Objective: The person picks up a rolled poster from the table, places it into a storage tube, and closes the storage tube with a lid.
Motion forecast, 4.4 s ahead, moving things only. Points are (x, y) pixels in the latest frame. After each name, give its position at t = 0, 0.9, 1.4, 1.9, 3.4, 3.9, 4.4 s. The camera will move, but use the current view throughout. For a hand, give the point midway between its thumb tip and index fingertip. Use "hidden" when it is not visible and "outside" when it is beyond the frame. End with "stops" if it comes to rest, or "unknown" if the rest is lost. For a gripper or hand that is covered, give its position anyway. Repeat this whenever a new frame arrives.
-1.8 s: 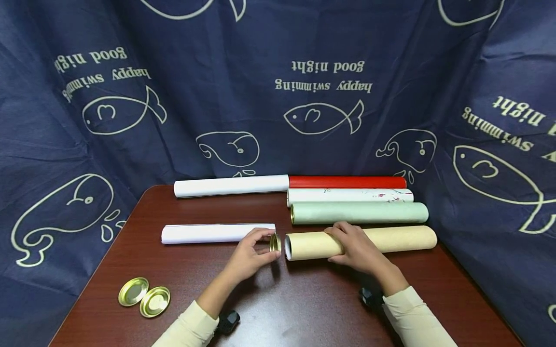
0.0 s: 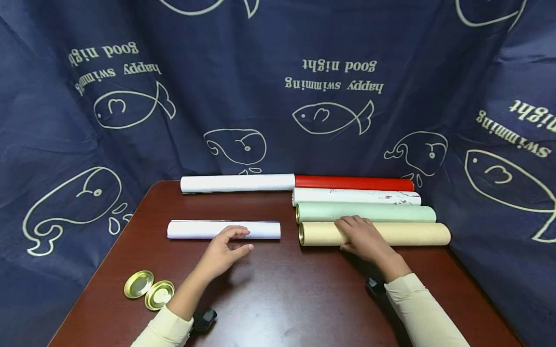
white floral storage tube: (357, 197) (357, 197) (357, 197) (357, 197) (348, 196) (348, 194) (349, 185)
left hand: (256, 242) (232, 236) (230, 223) (235, 224) (230, 233) stops
right hand: (343, 235) (362, 226) (366, 201) (350, 192) (332, 196) (332, 194) (333, 182)

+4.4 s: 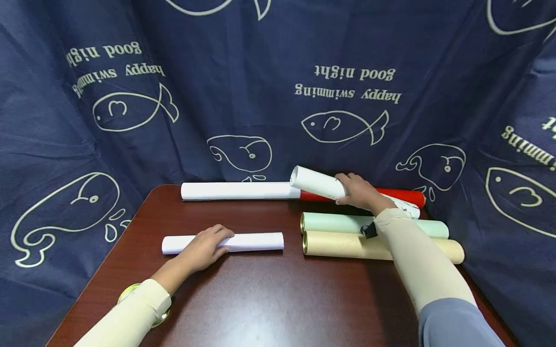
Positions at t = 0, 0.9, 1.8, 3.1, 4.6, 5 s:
white floral storage tube: (358, 195) (383, 251) (373, 265) (367, 271) stops
short rolled white poster: (223, 243) (211, 243) (212, 250) (268, 266) (274, 269) hidden
left hand: (235, 242) (222, 245) (223, 253) (286, 276) (280, 272) (287, 274)
right hand: (341, 190) (366, 247) (356, 263) (344, 270) stops

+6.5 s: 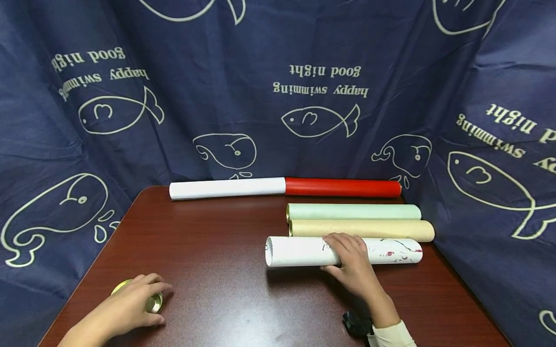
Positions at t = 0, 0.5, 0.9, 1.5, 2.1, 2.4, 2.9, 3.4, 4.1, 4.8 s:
white floral storage tube: (345, 252) (345, 251) (345, 251) (345, 249) (345, 249) (345, 250) (346, 251) (348, 247) (353, 249) (363, 236)
gold metal lid: (152, 303) (153, 304) (158, 295) (239, 251) (265, 246) (265, 248) (265, 250) (272, 245) (276, 252) (291, 238)
left hand: (175, 308) (168, 309) (177, 297) (247, 252) (274, 246) (276, 249) (275, 250) (281, 246) (273, 253) (233, 228)
right hand: (328, 255) (329, 254) (329, 254) (328, 252) (329, 251) (328, 253) (328, 254) (331, 250) (334, 253) (342, 239)

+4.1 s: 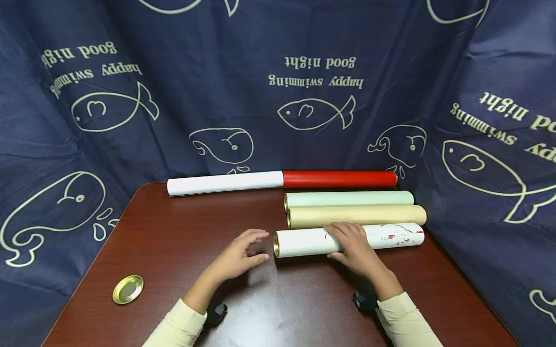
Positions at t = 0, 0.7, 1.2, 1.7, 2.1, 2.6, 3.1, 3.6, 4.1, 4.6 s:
white floral storage tube: (351, 239) (363, 224) (364, 216) (357, 209) stops
red storage tube: (340, 179) (340, 179) (340, 179) (340, 179) (340, 179) (340, 179) (338, 174) (338, 175) (328, 177) (323, 177)
long rolled white poster: (225, 183) (225, 183) (225, 183) (227, 182) (226, 182) (225, 184) (211, 194) (197, 208) (196, 215) (195, 218)
gold metal lid: (276, 245) (291, 229) (293, 220) stops
left hand: (273, 246) (233, 223) (226, 205) (232, 190) (232, 186) (235, 184) (218, 194) (205, 206) (204, 217) (203, 221)
right hand: (332, 244) (340, 230) (341, 222) (351, 218) (351, 195) (341, 181) (332, 174) (327, 174) (317, 175) (308, 175)

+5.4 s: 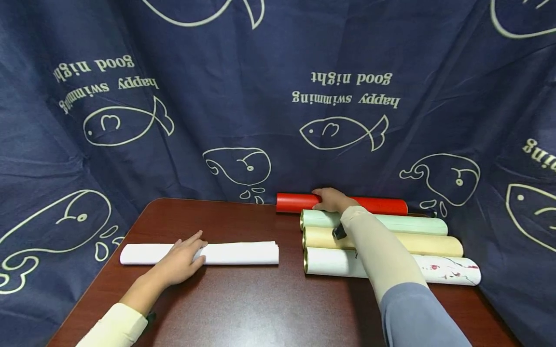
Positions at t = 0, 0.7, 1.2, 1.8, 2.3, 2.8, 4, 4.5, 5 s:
red storage tube: (341, 204) (341, 194) (372, 199) (403, 268) (386, 281) (379, 281) (371, 282) (369, 284) (365, 287)
long rolled white poster: (200, 254) (198, 258) (198, 259) (182, 267) (179, 271) (192, 276) (260, 277) (263, 281) (266, 286)
left hand: (211, 252) (216, 257) (218, 258) (206, 263) (203, 272) (217, 276) (274, 288) (227, 284) (274, 292)
right hand: (318, 200) (318, 191) (338, 202) (361, 264) (352, 278) (344, 279) (337, 282) (334, 286) (330, 290)

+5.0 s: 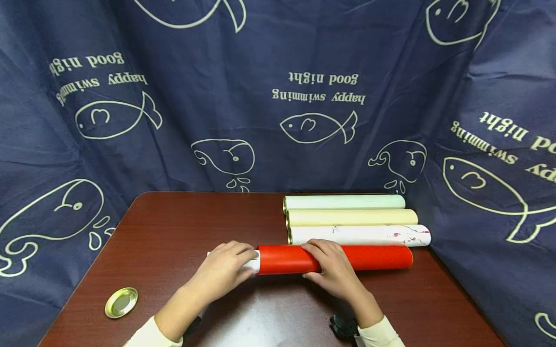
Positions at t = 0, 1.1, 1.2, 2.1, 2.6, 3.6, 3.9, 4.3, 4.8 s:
red storage tube: (336, 258) (335, 258) (335, 258) (336, 257) (336, 258) (336, 259) (335, 260) (335, 261) (358, 253)
gold metal lid: (122, 303) (122, 303) (122, 303) (131, 299) (125, 303) (255, 261) (254, 261) (257, 263) (286, 252)
left hand: (260, 265) (259, 263) (263, 263) (161, 297) (138, 306) (263, 261) (264, 265) (268, 268) (234, 268)
right hand: (308, 263) (307, 263) (307, 262) (309, 260) (307, 261) (309, 264) (307, 264) (307, 264) (328, 255)

